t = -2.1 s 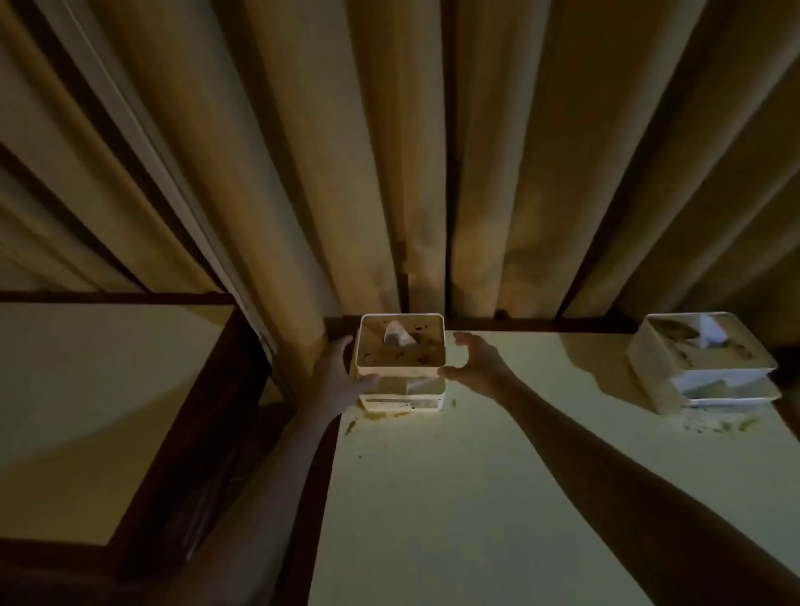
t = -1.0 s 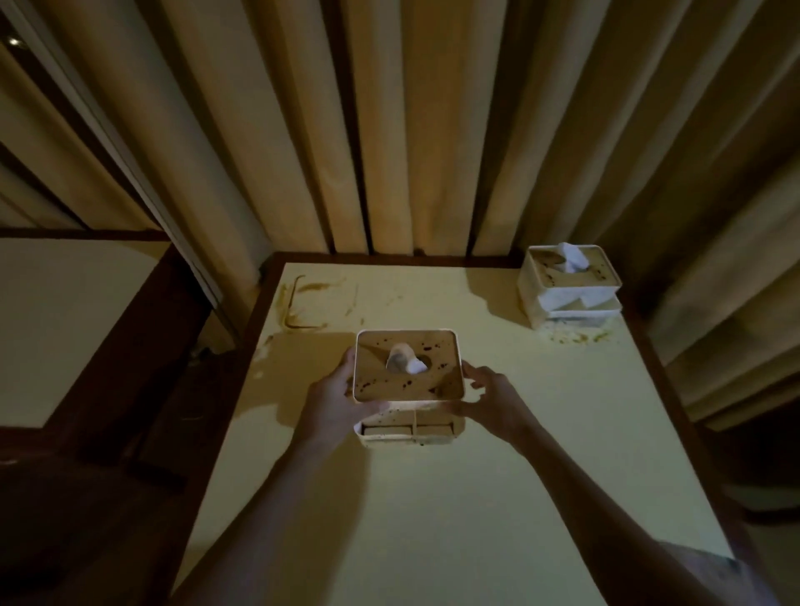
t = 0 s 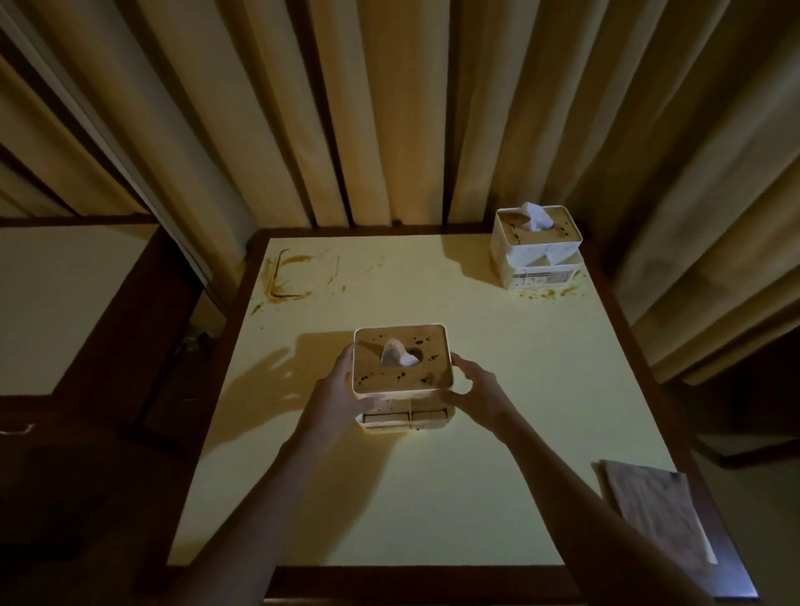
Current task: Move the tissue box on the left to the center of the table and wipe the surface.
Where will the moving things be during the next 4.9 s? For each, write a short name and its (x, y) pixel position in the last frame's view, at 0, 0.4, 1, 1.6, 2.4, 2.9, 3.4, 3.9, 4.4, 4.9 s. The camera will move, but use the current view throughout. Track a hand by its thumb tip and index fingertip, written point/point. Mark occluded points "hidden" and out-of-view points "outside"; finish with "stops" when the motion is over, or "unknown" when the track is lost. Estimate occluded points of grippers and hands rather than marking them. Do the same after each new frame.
grey-brown wiping cloth: (658, 512) (658, 512) (628, 496) (388, 450) (359, 329) (364, 330) (367, 337) (372, 334) (375, 359) (377, 357)
left hand: (384, 403)/(354, 342) (539, 474)/(545, 446) (662, 531)/(668, 539) (379, 456)/(388, 449) (354, 324)/(353, 311) (371, 347)/(368, 324) (364, 345)/(368, 310) (367, 347)/(368, 324) (363, 374)/(367, 345) (361, 372)/(363, 348)
right hand: (433, 390)/(450, 352) (612, 476)/(602, 450) (696, 543)/(665, 518) (492, 425)/(479, 410) (423, 366)/(426, 317) (426, 369)/(425, 320) (426, 370)/(425, 322) (428, 374)/(424, 325) (430, 377)/(423, 325) (397, 360)/(393, 361)

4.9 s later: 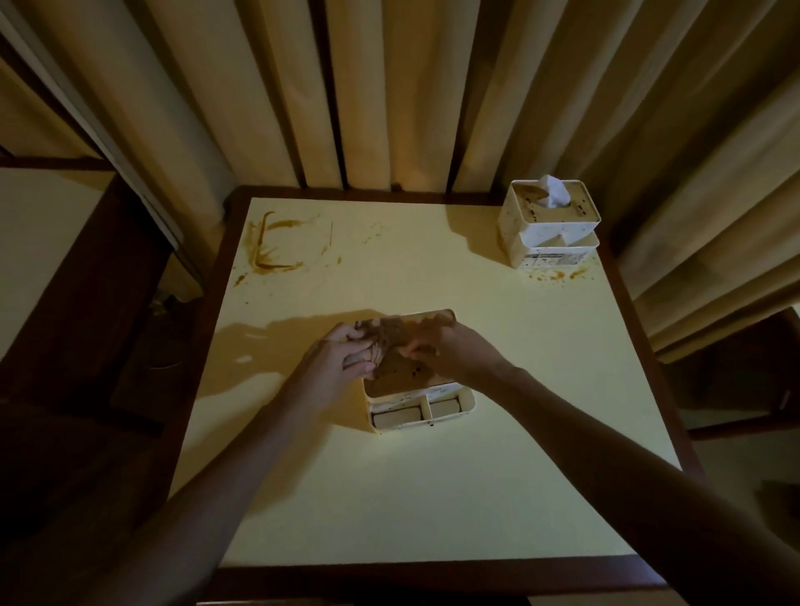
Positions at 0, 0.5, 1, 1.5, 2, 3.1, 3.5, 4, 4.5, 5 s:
white tissue box with wooden lid: (415, 372) (418, 368) (412, 364) (411, 361) (410, 364) (400, 364) (385, 368) stops
grey-brown wiping cloth: (379, 340) (374, 342) (382, 362) (391, 359) (378, 332) (361, 313) (362, 310) (374, 394) (373, 357) (364, 392)
left hand: (370, 361)/(370, 334) (372, 362)/(373, 329) (376, 380)/(392, 350) (389, 378)/(396, 364) (376, 348)/(383, 335) (344, 332)/(349, 311) (347, 332)/(354, 316) (360, 413)/(374, 411) (360, 374)/(375, 371) (376, 415)/(367, 390)
right hand: (411, 350)/(405, 350) (449, 327)/(433, 320) (455, 359)/(438, 309) (454, 357)/(437, 305) (454, 358)/(437, 309) (460, 380)/(449, 336) (428, 383)/(414, 325) (425, 383)/(415, 319) (425, 383)/(415, 319) (414, 320)/(392, 313)

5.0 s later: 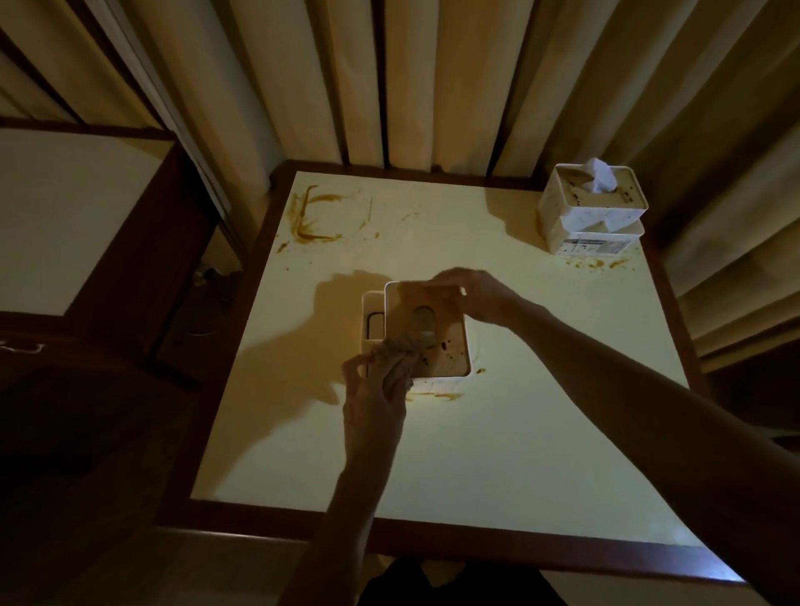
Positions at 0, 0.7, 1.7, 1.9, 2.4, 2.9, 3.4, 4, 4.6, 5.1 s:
white tissue box with wooden lid: (420, 335) (429, 320) (428, 319) (428, 321) (431, 319) (432, 320) (430, 314) (430, 315) (419, 324) (419, 324)
grey-brown wiping cloth: (398, 354) (398, 288) (393, 285) (388, 291) (392, 318) (405, 271) (420, 338) (422, 352) (336, 385) (342, 392)
left hand: (407, 377)/(400, 352) (379, 302)/(397, 284) (377, 302)/(392, 289) (378, 308)/(389, 285) (389, 333)/(392, 314) (390, 286)/(391, 274) (419, 351)/(431, 349) (432, 356)/(436, 359) (332, 358)/(330, 355) (335, 399)/(329, 393)
right hand: (449, 291)/(428, 284) (471, 320)/(462, 289) (459, 324)/(447, 290) (463, 290)/(450, 275) (472, 293)/(457, 274) (467, 334)/(456, 299) (467, 330)/(455, 297) (462, 329)/(456, 303) (403, 340)/(424, 284) (421, 350)/(423, 297)

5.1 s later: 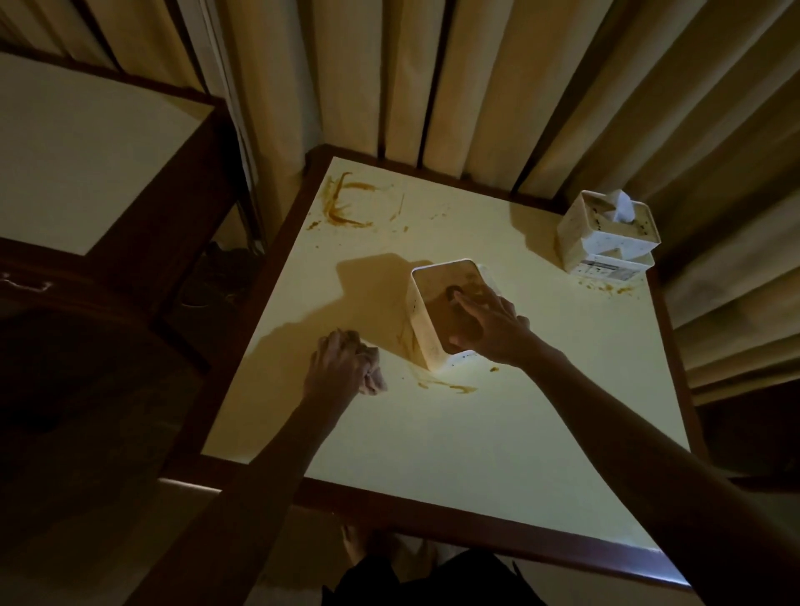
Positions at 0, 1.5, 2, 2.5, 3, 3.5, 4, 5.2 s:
white tissue box with wooden lid: (450, 314) (430, 310) (433, 315) stops
grey-brown wiping cloth: (364, 370) (359, 358) (350, 388) (391, 375) (398, 335) (405, 340) (389, 346) (397, 351)
left hand: (356, 376)/(350, 369) (365, 352)/(361, 351) (376, 395)/(362, 383) (402, 363)/(393, 357) (395, 339)/(396, 337) (415, 345)/(395, 323) (384, 341)/(386, 333) (401, 364)/(398, 356)
right hand: (449, 338)/(456, 289) (443, 304)/(444, 284) (435, 322)/(438, 271) (437, 325)/(448, 271) stops

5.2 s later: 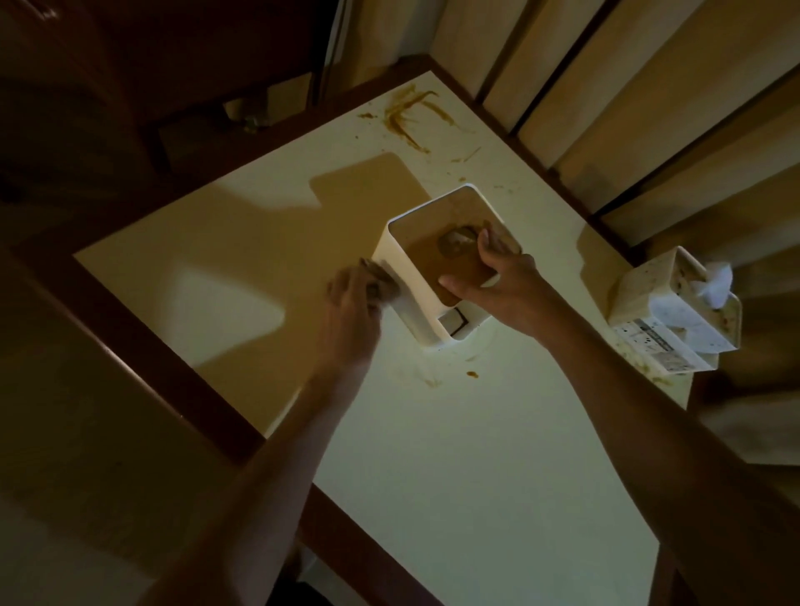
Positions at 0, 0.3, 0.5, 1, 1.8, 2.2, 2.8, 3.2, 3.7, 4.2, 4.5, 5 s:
white tissue box with wooden lid: (441, 264) (440, 262) (440, 264) (451, 263) (481, 270) (479, 271) (478, 271) (478, 277) (477, 273) (477, 275) (477, 273) (492, 279)
grey-brown wiping cloth: (376, 285) (399, 314) (408, 328) (411, 299) (425, 296) (373, 245) (446, 299) (432, 235) (432, 313) (431, 210) (427, 205) (376, 213)
left hand: (372, 303)/(374, 291) (395, 333)/(398, 321) (400, 327)/(403, 320) (419, 305)/(426, 294) (436, 306)/(438, 301) (390, 232)/(391, 234) (450, 304)/(455, 305) (429, 236)/(434, 232) (428, 316)/(433, 314) (419, 211)/(439, 194) (419, 200)/(447, 194) (369, 213)/(382, 197)
right hand: (445, 275)/(485, 221) (441, 275)/(484, 221) (443, 277)/(485, 221) (448, 282)/(487, 222) (495, 255)/(517, 242) (468, 259)/(522, 233) (480, 280)/(517, 240) (476, 280)/(513, 239) (476, 280)/(512, 241) (482, 279)/(515, 237) (446, 264)/(525, 238) (493, 336)/(510, 233)

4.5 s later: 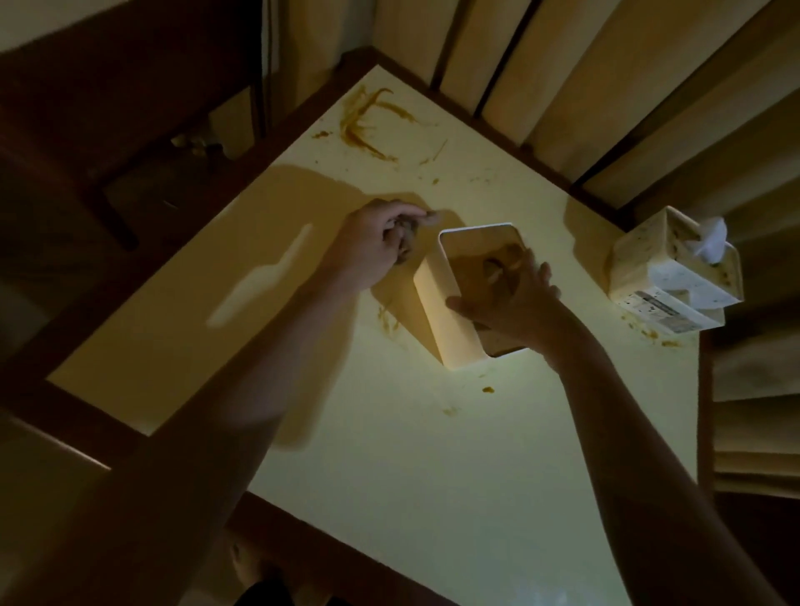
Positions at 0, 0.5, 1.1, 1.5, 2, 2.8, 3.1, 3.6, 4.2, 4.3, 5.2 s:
white tissue box with wooden lid: (474, 294) (491, 296) (486, 290) (479, 291) (483, 288) (487, 284) (488, 283) (486, 287) (479, 277) (476, 277) (465, 275)
grey-brown wiping cloth: (408, 232) (355, 250) (357, 282) (385, 270) (440, 310) (433, 334) (421, 273) (392, 247) (378, 273) (380, 273) (406, 223)
left hand: (398, 229)/(426, 217) (348, 252)/(358, 232) (346, 277)/(353, 256) (380, 268)/(387, 253) (440, 313)/(444, 312) (440, 346)/(439, 334) (412, 285)/(422, 276) (392, 239)/(394, 221) (383, 266)/(384, 239) (383, 271)/(380, 239) (396, 215)/(413, 195)
right hand: (441, 298)/(515, 243) (503, 355)/(499, 244) (522, 334)/(477, 257) (469, 305)/(478, 247) (462, 307)/(472, 253) (474, 303)/(484, 244) (474, 304)/(480, 244) (461, 299)/(472, 250) (526, 324)/(493, 268) (517, 318)/(489, 285) (480, 252)/(480, 214)

